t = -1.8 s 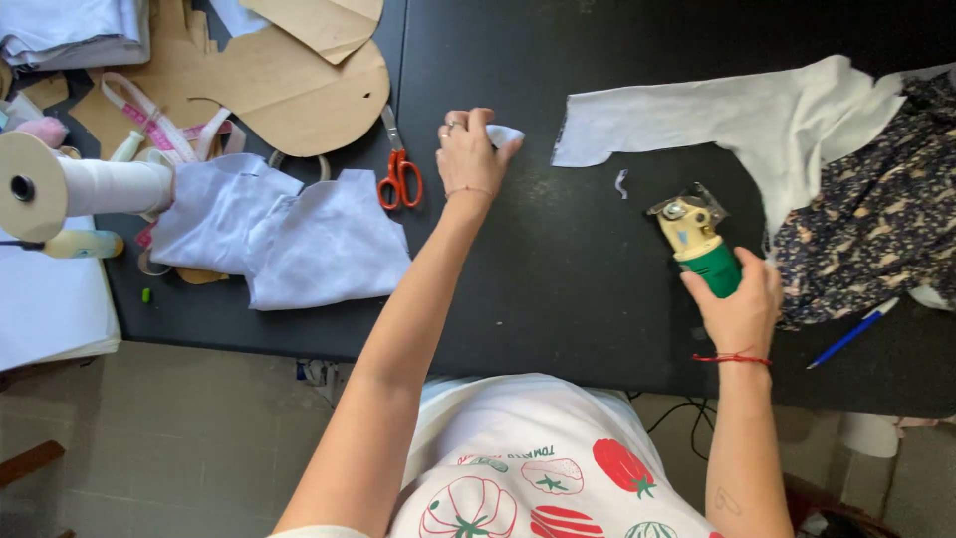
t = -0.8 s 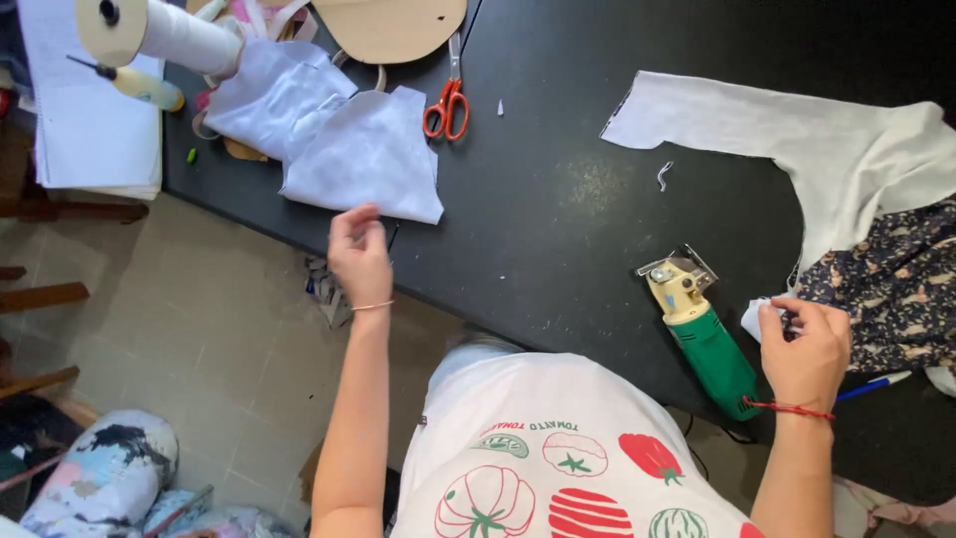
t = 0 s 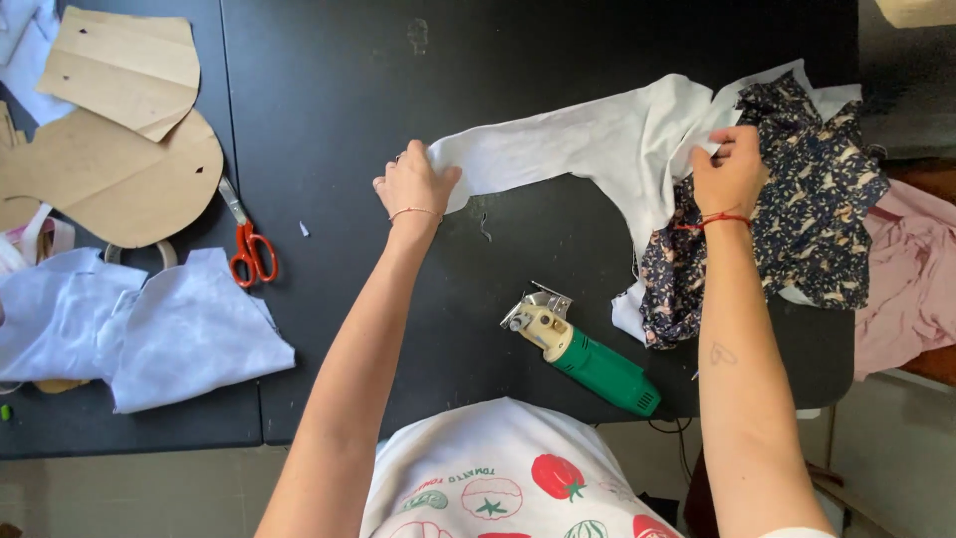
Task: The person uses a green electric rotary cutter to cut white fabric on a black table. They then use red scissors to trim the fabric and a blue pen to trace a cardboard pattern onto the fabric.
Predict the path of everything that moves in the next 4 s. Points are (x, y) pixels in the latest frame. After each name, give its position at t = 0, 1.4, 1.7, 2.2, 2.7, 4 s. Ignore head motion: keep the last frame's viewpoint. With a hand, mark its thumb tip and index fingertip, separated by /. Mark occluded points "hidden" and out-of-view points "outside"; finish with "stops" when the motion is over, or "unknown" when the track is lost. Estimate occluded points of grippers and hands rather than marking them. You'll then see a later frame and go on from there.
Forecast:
large white fabric: (620, 149) (606, 174) (626, 171) (609, 190) (600, 193) (641, 194)
left hand: (455, 173)/(426, 158) (484, 206)/(469, 201) (520, 179)/(525, 161) (516, 172)/(500, 168) (513, 156)/(499, 157) (589, 199)/(609, 159)
right hand: (696, 154)/(714, 140) (597, 199)/(543, 198) (547, 191)/(551, 196) (609, 167)/(611, 168) (609, 148)/(620, 141) (705, 177)/(700, 168)

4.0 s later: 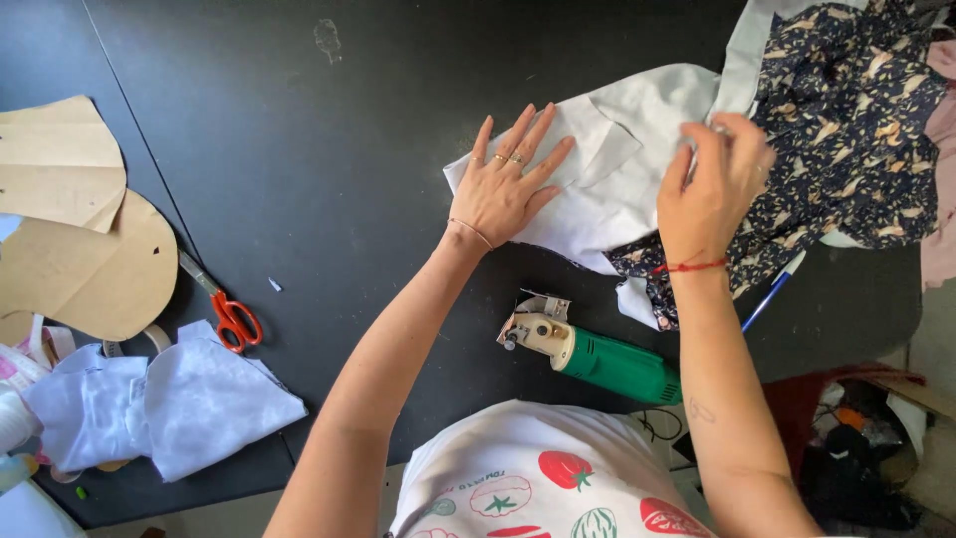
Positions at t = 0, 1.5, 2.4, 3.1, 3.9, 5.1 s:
large white fabric: (627, 161) (624, 141) (596, 165) (583, 172) stops
left hand: (563, 188)/(575, 137) (484, 184)/(487, 141) (495, 139)/(482, 129) (508, 148)/(489, 140) (510, 158)/(496, 151) (460, 176)/(457, 140)
right hand: (693, 143)/(685, 134) (538, 215)/(531, 184) (578, 99)/(587, 105) (579, 92)/(565, 94) (565, 120)/(551, 58) (527, 115)/(552, 100)

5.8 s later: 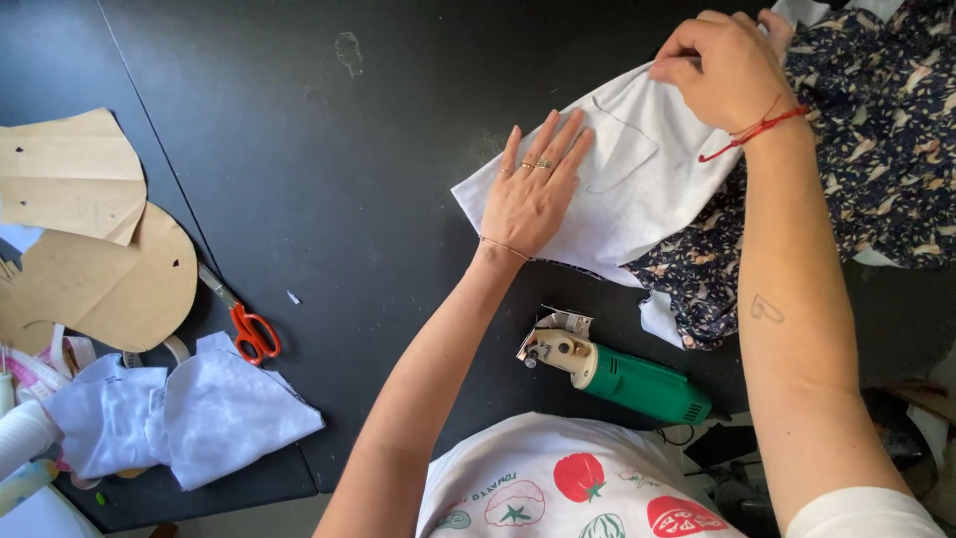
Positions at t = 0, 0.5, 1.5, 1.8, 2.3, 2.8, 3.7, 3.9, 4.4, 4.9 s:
blue pen: (804, 300) (804, 300) (793, 350) (807, 312) (530, 430) (555, 377) (561, 157) (595, 220) (497, 331) (595, 194)
small cardboard sleeve pattern: (72, 173) (72, 173) (72, 173) (72, 173) (35, 141) (531, 319) (519, 176) (525, 171) (523, 158) (532, 166)
large white fabric: (627, 167) (607, 188) (621, 164) stops
left hand: (571, 172)/(589, 129) (575, 169)/(578, 121) (496, 276)/(521, 275) (232, 265)/(209, 246) (116, 181)/(74, 198) (485, 315)/(507, 284) (446, 200)/(448, 202) (455, 198)/(447, 195) (498, 206)/(492, 183) (431, 210)/(437, 198)
right hand: (653, 64)/(660, 71) (613, 84)/(609, 83) (782, 337)/(788, 369) (804, 267)/(790, 276) (527, 313)/(524, 298) (549, 328)/(564, 252) (595, 114)/(615, 119) (584, 149)/(596, 148) (525, 215)/(528, 197) (593, 141)/(608, 114)

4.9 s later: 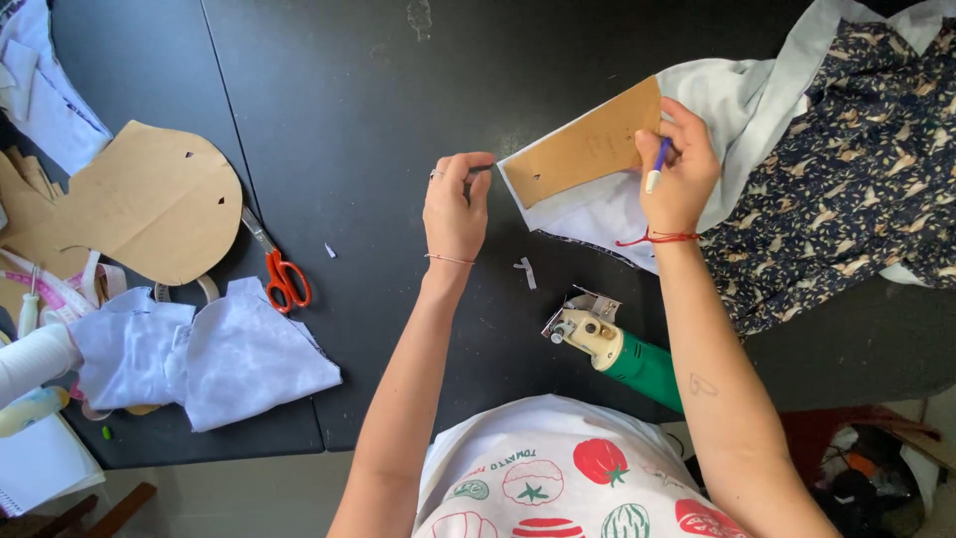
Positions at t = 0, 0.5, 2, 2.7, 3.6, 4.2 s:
blue pen: (657, 161) (628, 167) (691, 175) (591, 181) (761, 295) (741, 355)
small cardboard sleeve pattern: (583, 145) (579, 145) (564, 152) (584, 147) (582, 142) (399, 161)
left hand: (481, 176)/(489, 164) (504, 178)/(499, 165) (597, 150)/(636, 128) (537, 185)/(545, 178) (526, 177)/(532, 138) (417, 236)/(393, 201)
right hand: (644, 127)/(664, 101) (635, 133)/(658, 106) (684, 155)/(671, 143) (555, 194)/(557, 188) (742, 322)/(763, 319) (627, 397)/(646, 352)

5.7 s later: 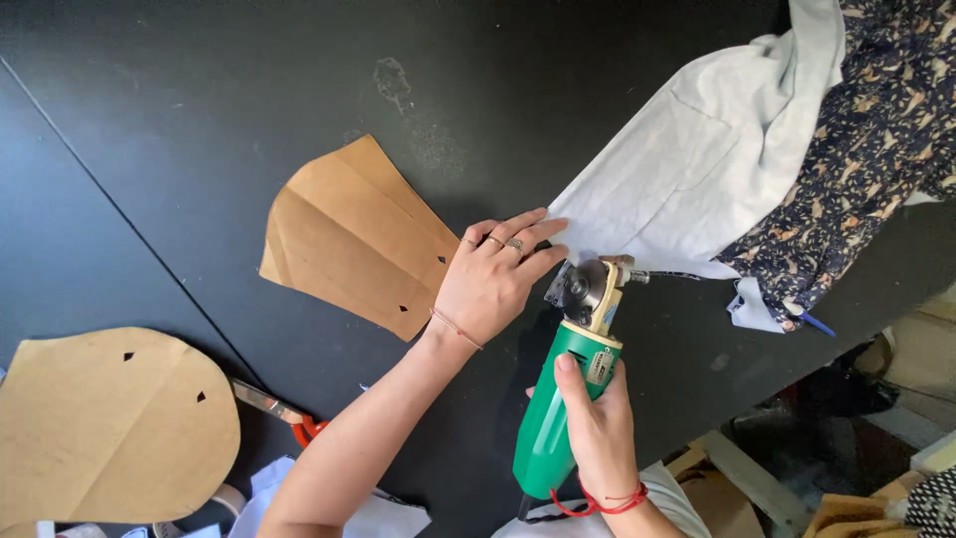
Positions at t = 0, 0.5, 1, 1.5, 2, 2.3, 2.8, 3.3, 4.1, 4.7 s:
green electric rotary cutter: (572, 374) (570, 351) (588, 313) (622, 275) (675, 251) (741, 275) (788, 268) (806, 241) (837, 235) (749, 436)
large white fabric: (702, 161) (705, 160) (713, 151) (717, 137) (727, 119) (730, 113) (729, 109) (745, 108) (709, 96) (709, 96)
white fabric sleeve piece: hidden hidden hidden hidden hidden hidden hidden hidden (603, 183) outside
left hand: (538, 248)/(559, 253) (538, 245)/(559, 247) (534, 244)/(558, 243) (538, 237)/(553, 243) (540, 240)/(558, 244) (535, 245)/(557, 257) (550, 259)/(572, 264) (559, 262)/(580, 262) (557, 230)/(537, 204) outside
right hand: (565, 356)/(573, 347) (571, 332)/(576, 320) (597, 284)/(591, 277) (642, 236)/(618, 259) (701, 206)/(664, 241) (714, 266)/(716, 261) (747, 257)/(748, 229) (730, 222)/(750, 206) (708, 217)/(722, 186) (677, 370)/(715, 335)

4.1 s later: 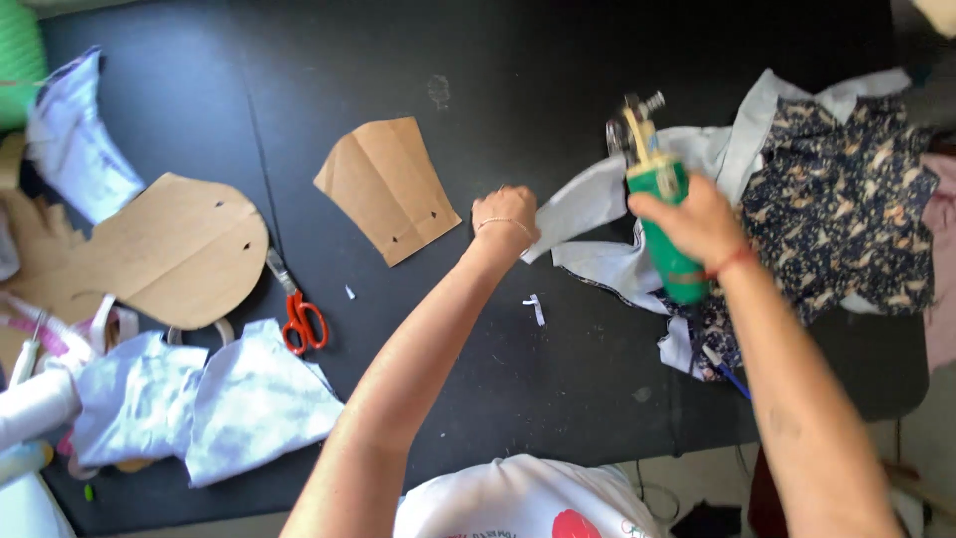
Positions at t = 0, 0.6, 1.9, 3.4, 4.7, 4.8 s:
green electric rotary cutter: (662, 206) (601, 365) (500, 405) stops
red scissors: (299, 308) (299, 308) outside (241, 516) (229, 461) (226, 456)
white fabric sleeve piece: (577, 206) (349, 498) (99, 443) (101, 435) (122, 459) (137, 459)
left hand: (533, 232)/(523, 209) (345, 513)/(349, 497) (88, 450)/(115, 425) (100, 446)/(125, 420) (134, 459)/(162, 457) (158, 469)/(179, 464)
right hand: (609, 206)/(638, 203) (589, 358)/(612, 316) outside outside/(237, 537) outside/(225, 490) (194, 537)/(218, 484)

